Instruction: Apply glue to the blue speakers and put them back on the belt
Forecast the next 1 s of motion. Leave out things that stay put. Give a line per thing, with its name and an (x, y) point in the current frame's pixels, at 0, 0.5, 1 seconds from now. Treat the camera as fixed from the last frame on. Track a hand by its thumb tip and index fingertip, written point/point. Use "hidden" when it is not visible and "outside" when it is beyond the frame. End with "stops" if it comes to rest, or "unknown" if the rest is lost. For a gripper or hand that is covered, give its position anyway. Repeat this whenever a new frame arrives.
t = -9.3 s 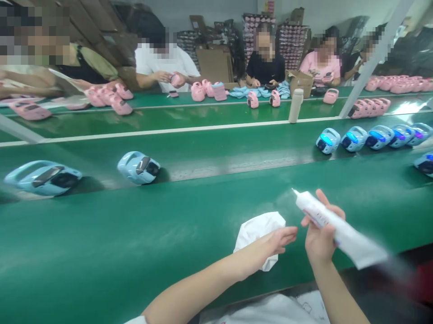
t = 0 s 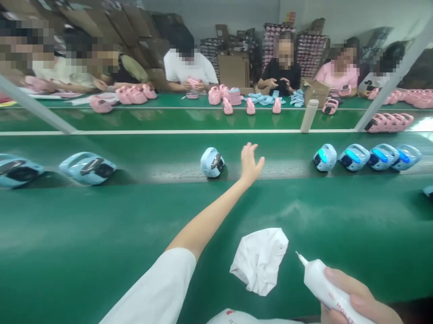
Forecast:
blue speaker with handle: (325, 157) (322, 161) (273, 185)
left hand: (262, 159)/(257, 147) (327, 157)/(328, 151) (280, 176)/(277, 173)

